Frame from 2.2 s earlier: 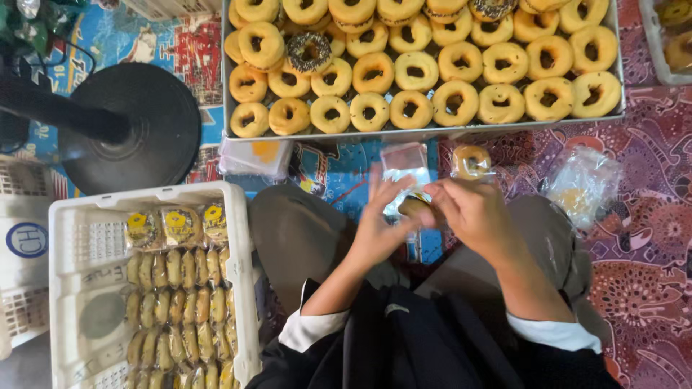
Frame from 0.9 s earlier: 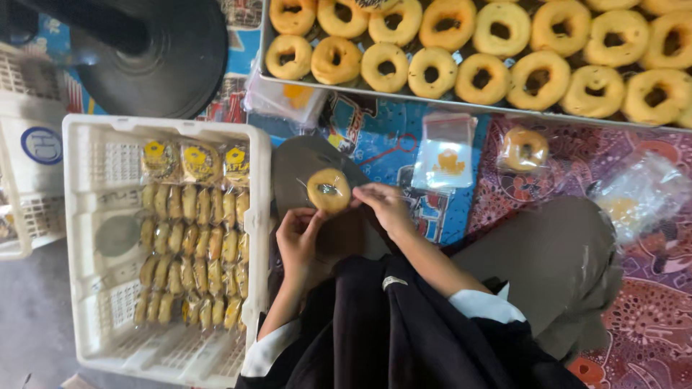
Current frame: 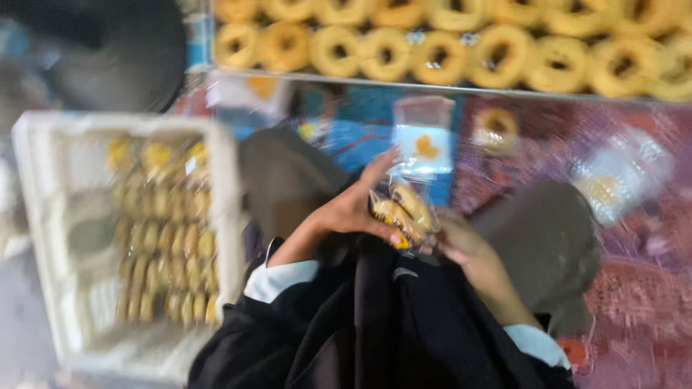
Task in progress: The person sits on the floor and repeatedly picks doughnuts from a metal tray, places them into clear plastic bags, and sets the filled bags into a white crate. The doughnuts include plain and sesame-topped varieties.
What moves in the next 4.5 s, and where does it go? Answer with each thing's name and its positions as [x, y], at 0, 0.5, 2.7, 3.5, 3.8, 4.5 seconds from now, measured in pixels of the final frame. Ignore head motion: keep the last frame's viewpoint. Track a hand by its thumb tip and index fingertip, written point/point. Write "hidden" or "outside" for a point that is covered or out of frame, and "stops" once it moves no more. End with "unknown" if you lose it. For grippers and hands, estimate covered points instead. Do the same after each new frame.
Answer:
bagged doughnut: [407, 214] [205, 198] [212, 194] stops
sprinkle-topped doughnut: outside outside outside outside outside [402, 146]
clear plastic bag with yellow logo: hidden hidden hidden [413, 144] [286, 120] [383, 137]
left hand: [397, 234]/[404, 155] [192, 212]/[194, 207] [287, 166]/[267, 132] [398, 128]/[381, 104] [273, 99]/[300, 90] [383, 114]/[392, 100]
right hand: [429, 212]/[417, 216] [403, 227]/[386, 217] [620, 202]/[631, 198] [406, 157]/[405, 137] [358, 45]/outside [407, 171]/[475, 103]

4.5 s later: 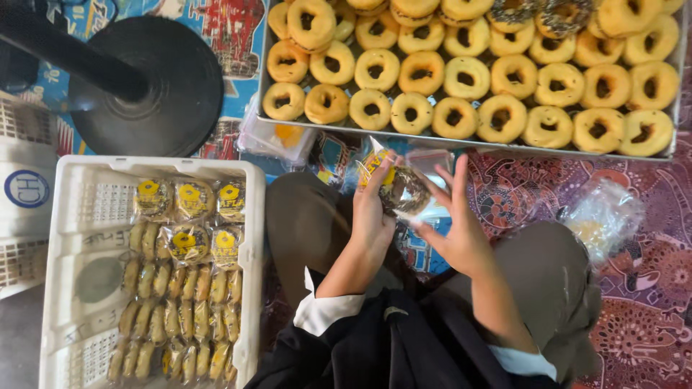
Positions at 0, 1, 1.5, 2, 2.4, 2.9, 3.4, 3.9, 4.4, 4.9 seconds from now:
sprinkle-topped doughnut: [404, 190] [474, 291] [414, 241] [376, 232] [502, 186] stops
sprinkle-topped doughnut: [310, 22] [310, 22] [310, 22] [310, 22] [310, 22] [310, 22] [307, 36] [406, 203] [466, 205] [476, 289]
clear plastic bag with yellow logo: [391, 182] [476, 290] [415, 243] [376, 232] [502, 186] stops
clear plastic bag with yellow logo: hidden hidden hidden hidden [431, 204] [427, 203] [308, 171] [395, 179] [465, 202] [474, 286]
left hand: [385, 165]/[391, 154] [466, 294]/[473, 291] [390, 226]/[393, 226] [354, 249]/[351, 231] [420, 214]/[415, 167] [396, 179]/[382, 164] [274, 150]/[298, 140] [393, 162]/[403, 151] [457, 202]/[447, 182] [466, 273]/[475, 268]
right hand: [411, 211]/[461, 151] [534, 249]/[532, 214] [432, 223]/[421, 222] [395, 228]/[398, 214] [449, 188]/[450, 176] [407, 215]/[408, 193] [303, 58]/[310, 42] [426, 209]/[412, 186] [484, 216]/[486, 206] [538, 253]/[544, 245]

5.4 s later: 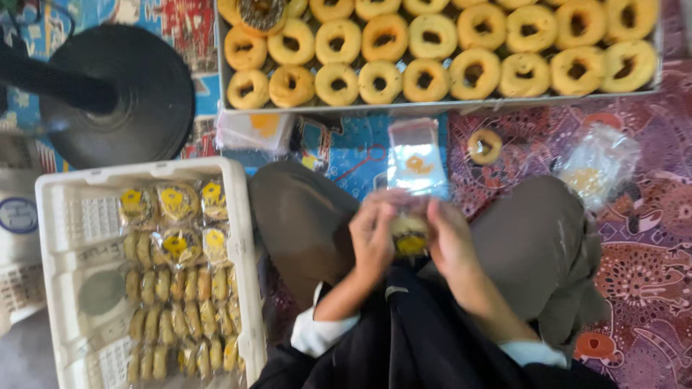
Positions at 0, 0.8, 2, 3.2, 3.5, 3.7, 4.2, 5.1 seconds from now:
sprinkle-topped doughnut: [409, 232] [481, 139] [499, 143] stops
sprinkle-topped doughnut: [261, 10] [261, 10] [266, 13] [451, 204] [467, 242] [471, 263] [459, 233] [455, 228]
clear plastic bag with yellow logo: [409, 230] [480, 139] [499, 143] stops
clear plastic bag with yellow logo: hidden hidden [277, 138] [452, 196] [471, 236] [464, 266] [452, 224] [442, 224]
left hand: [394, 201]/[403, 196] [397, 191]/[389, 169] [243, 131]/[264, 109] [439, 172]/[452, 168] [462, 239]/[470, 242] [479, 253]/[480, 258] [444, 190]/[448, 183] [420, 188]/[427, 194]
right hand: [421, 203]/[412, 201] [480, 144]/[494, 133] [267, 44]/outside [480, 172]/[472, 155] [497, 230]/[502, 201] [465, 267]/[455, 234] [447, 236]/[446, 214] [443, 238]/[436, 211]

